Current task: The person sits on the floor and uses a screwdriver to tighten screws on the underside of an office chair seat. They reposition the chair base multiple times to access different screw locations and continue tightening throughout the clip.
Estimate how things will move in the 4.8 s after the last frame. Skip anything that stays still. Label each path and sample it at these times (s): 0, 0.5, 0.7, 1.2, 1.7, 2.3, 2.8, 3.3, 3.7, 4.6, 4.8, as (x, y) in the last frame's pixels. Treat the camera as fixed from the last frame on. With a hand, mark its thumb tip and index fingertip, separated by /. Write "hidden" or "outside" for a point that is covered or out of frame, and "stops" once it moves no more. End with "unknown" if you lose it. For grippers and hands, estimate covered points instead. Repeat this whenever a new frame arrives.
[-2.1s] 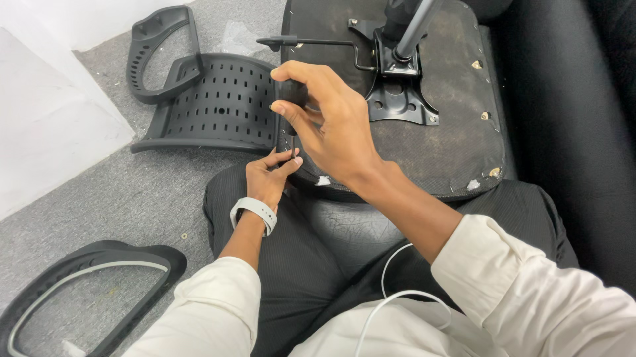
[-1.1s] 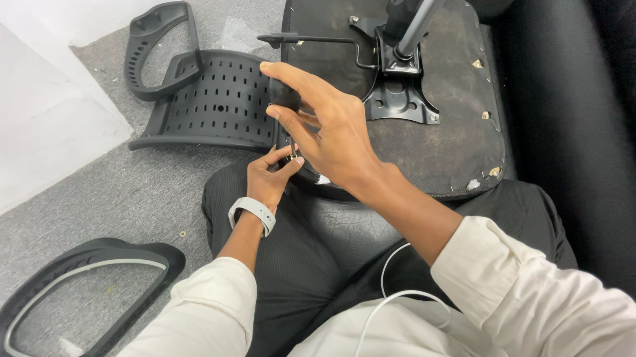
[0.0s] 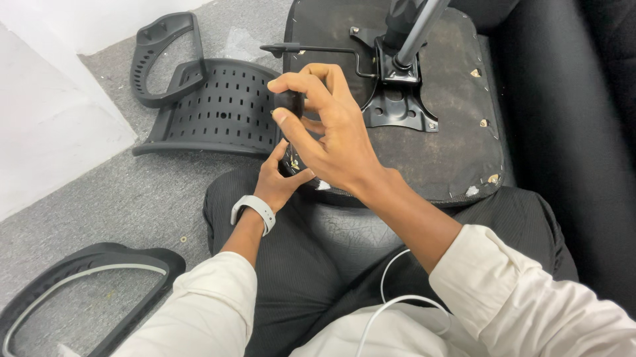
right hand: (279, 118)/(276, 88) (285, 116)/(274, 81) (290, 117)/(279, 83) (281, 123)/(271, 80) (279, 125)/(277, 90) (286, 112)/(296, 85) (288, 115)/(288, 84) (286, 119)/(290, 89) (288, 116)/(284, 86) (287, 113)/(292, 91) (287, 113)/(290, 88)

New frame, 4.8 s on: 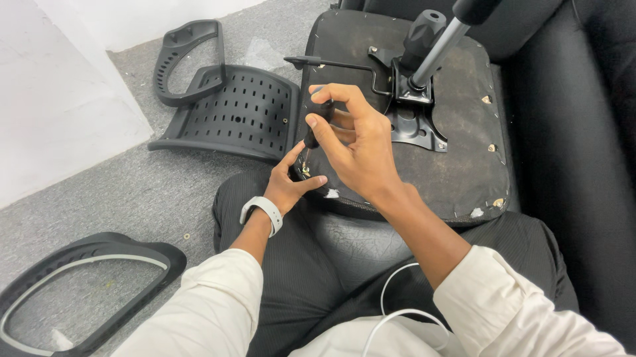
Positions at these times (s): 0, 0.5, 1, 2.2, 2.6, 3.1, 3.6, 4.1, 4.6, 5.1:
left hand: (326, 183)/(306, 142) (325, 181)/(306, 141) (326, 181)/(306, 142) (307, 170)/(318, 172) (306, 170)/(319, 169) (307, 171)/(318, 169) (307, 170)/(319, 168) (306, 172)/(319, 169) (306, 158)/(296, 137) (306, 150)/(303, 150)

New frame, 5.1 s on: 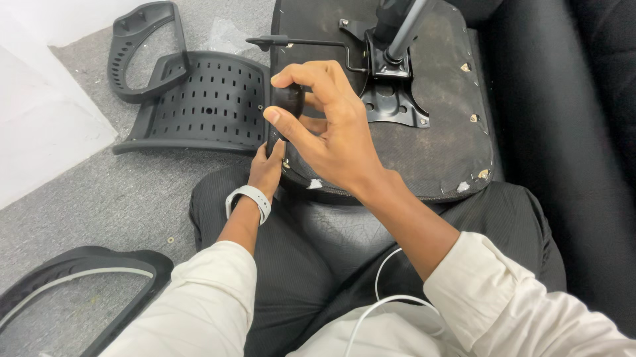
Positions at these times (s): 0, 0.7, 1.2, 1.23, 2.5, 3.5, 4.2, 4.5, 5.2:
right hand: (273, 113)/(278, 82) (280, 118)/(273, 86) (283, 111)/(274, 74) (283, 111)/(275, 75) (271, 127)/(264, 89) (273, 115)/(274, 86) (287, 116)/(279, 80) (289, 125)/(283, 89) (285, 116)/(275, 88)

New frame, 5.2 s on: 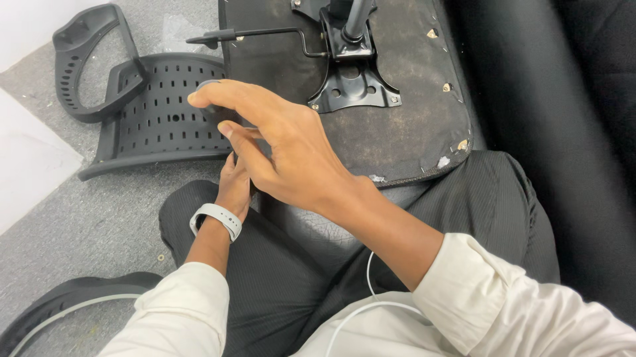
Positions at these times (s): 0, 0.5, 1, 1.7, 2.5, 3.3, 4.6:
right hand: (227, 128)/(204, 100) (230, 134)/(206, 99) (213, 136)/(206, 100) (208, 140)/(209, 103) (214, 139)/(207, 101) (224, 130)/(202, 96) (215, 137)/(206, 105)

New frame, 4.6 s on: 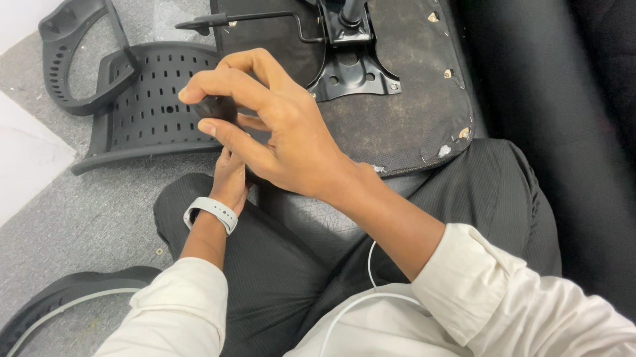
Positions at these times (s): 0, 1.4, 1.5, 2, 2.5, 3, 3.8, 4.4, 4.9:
right hand: (204, 128)/(193, 93) (210, 134)/(205, 89) (204, 123)/(201, 87) (217, 121)/(200, 88) (202, 121)/(198, 90) (213, 120)/(198, 89) (210, 121)/(192, 84) (205, 124)/(201, 89) (217, 125)/(200, 85)

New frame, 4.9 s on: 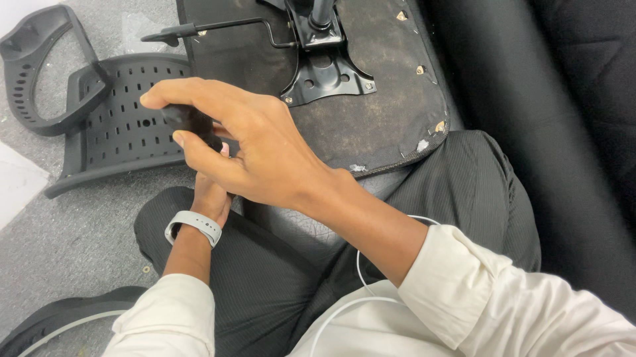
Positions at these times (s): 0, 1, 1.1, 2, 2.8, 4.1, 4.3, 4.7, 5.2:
right hand: (183, 141)/(159, 101) (181, 142)/(152, 111) (188, 145)/(153, 107) (176, 141)/(155, 112) (182, 145)/(159, 110) (196, 141)/(161, 113) (179, 150)/(159, 119) (176, 144)/(149, 117) (189, 138)/(160, 112)

